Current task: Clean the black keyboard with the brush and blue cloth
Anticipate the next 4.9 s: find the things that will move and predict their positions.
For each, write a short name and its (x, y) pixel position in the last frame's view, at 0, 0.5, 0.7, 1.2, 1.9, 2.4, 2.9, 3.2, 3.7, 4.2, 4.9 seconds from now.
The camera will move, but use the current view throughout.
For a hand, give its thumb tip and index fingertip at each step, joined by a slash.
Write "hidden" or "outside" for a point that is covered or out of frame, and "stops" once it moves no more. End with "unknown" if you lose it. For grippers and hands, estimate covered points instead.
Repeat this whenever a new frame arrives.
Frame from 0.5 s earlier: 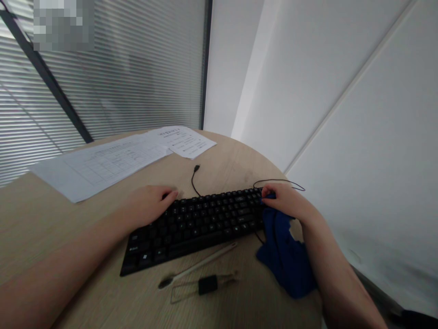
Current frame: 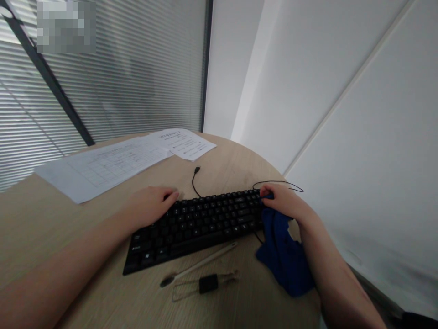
right hand: (266, 200)/(261, 198) (266, 201)/(261, 198) (264, 200)/(261, 196) (270, 185)/(269, 179) (276, 197)/(273, 193) (271, 202)/(268, 203) (272, 197)/(269, 197) (271, 198)/(269, 195) (270, 200)/(266, 201) (272, 200)/(269, 202) (274, 198)/(271, 200)

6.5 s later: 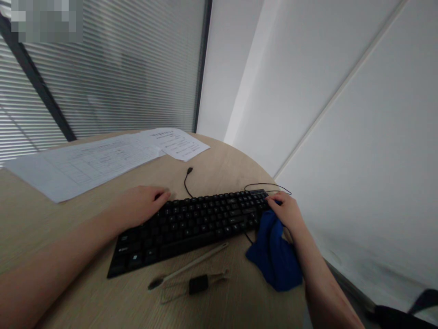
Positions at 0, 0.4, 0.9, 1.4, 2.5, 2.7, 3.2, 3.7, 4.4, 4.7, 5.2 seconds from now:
right hand: (269, 198)/(266, 201) (269, 199)/(266, 202) (273, 197)/(270, 200) (272, 198)/(269, 199) (271, 198)/(269, 203) (270, 197)/(268, 205) (274, 200)/(276, 211) (272, 197)/(270, 204) (273, 197)/(272, 205) (274, 199)/(273, 208) (273, 197)/(268, 198)

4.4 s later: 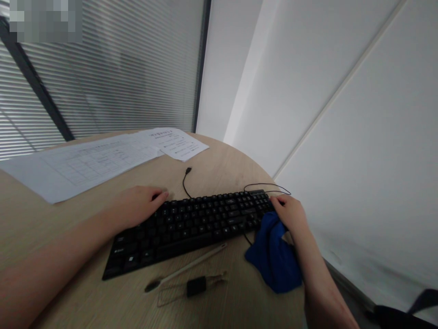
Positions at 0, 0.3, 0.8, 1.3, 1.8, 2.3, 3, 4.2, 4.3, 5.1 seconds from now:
blue cloth: (274, 253) (274, 253) (274, 253) (273, 251) (272, 244) (274, 251) (209, 262) (132, 239) (130, 241) (137, 238)
left hand: (169, 193)/(164, 202) (170, 193)/(165, 201) (168, 193)/(163, 201) (171, 194)/(165, 202) (171, 194)/(164, 201) (171, 210)/(158, 214) (155, 178)/(155, 198) (164, 204)/(160, 208) (165, 197)/(160, 207) (162, 195)/(158, 204)
right hand: (272, 197)/(271, 205) (273, 199)/(273, 208) (272, 197)/(268, 198) (274, 202)/(267, 193) (270, 199)/(268, 195) (255, 193)/(253, 192) (138, 243)/(124, 238) (130, 263)/(120, 258) (129, 264)/(117, 256) (135, 250)/(131, 255)

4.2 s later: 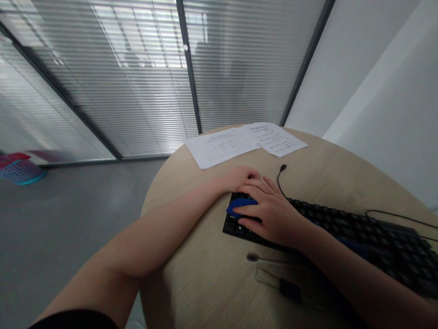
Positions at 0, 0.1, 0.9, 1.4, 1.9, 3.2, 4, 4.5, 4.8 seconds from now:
blue cloth: (242, 205) (241, 205) (245, 205) (240, 205) (341, 245) (311, 260) (314, 260) stops
left hand: (261, 186)/(256, 189) (263, 181)/(256, 187) stops
right hand: (241, 222)/(234, 214) (240, 222)/(233, 212) (243, 214)/(239, 215) (238, 215)/(239, 214) (240, 215)/(234, 212) (253, 209)/(248, 214) (258, 213)/(258, 220) stops

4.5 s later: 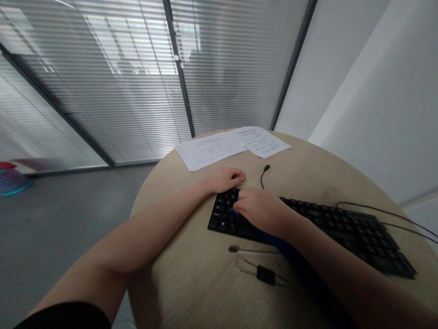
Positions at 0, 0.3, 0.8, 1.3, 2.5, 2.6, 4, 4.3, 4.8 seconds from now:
blue cloth: (287, 250) (288, 251) (293, 246) (292, 251) (358, 242) (361, 242) (300, 255) (302, 257) (301, 262)
left hand: (244, 179)/(242, 184) (245, 180)/(242, 184) (245, 179)/(242, 185) (245, 180)/(242, 185) (252, 192)/(253, 191) (252, 190)/(253, 192) (249, 190)/(243, 194) stops
right hand: (239, 208)/(242, 215) (239, 208)/(241, 215) (248, 203)/(247, 209) (246, 209)/(247, 216) unknown

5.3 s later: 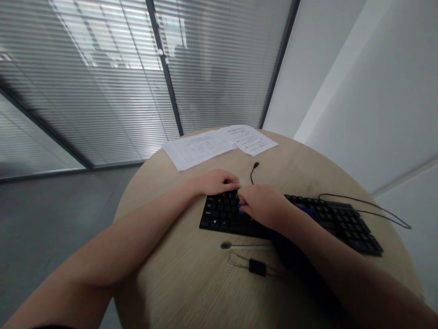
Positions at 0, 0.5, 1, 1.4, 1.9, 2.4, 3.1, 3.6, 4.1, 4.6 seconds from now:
right hand: (242, 207)/(243, 205) (254, 212)/(255, 210) (250, 208)/(252, 206) (248, 209)/(250, 207) (248, 209)/(249, 206) (254, 207)/(250, 206) (251, 207)/(250, 207) (250, 206)/(249, 207) (261, 205)/(259, 205) (258, 208)/(256, 208)

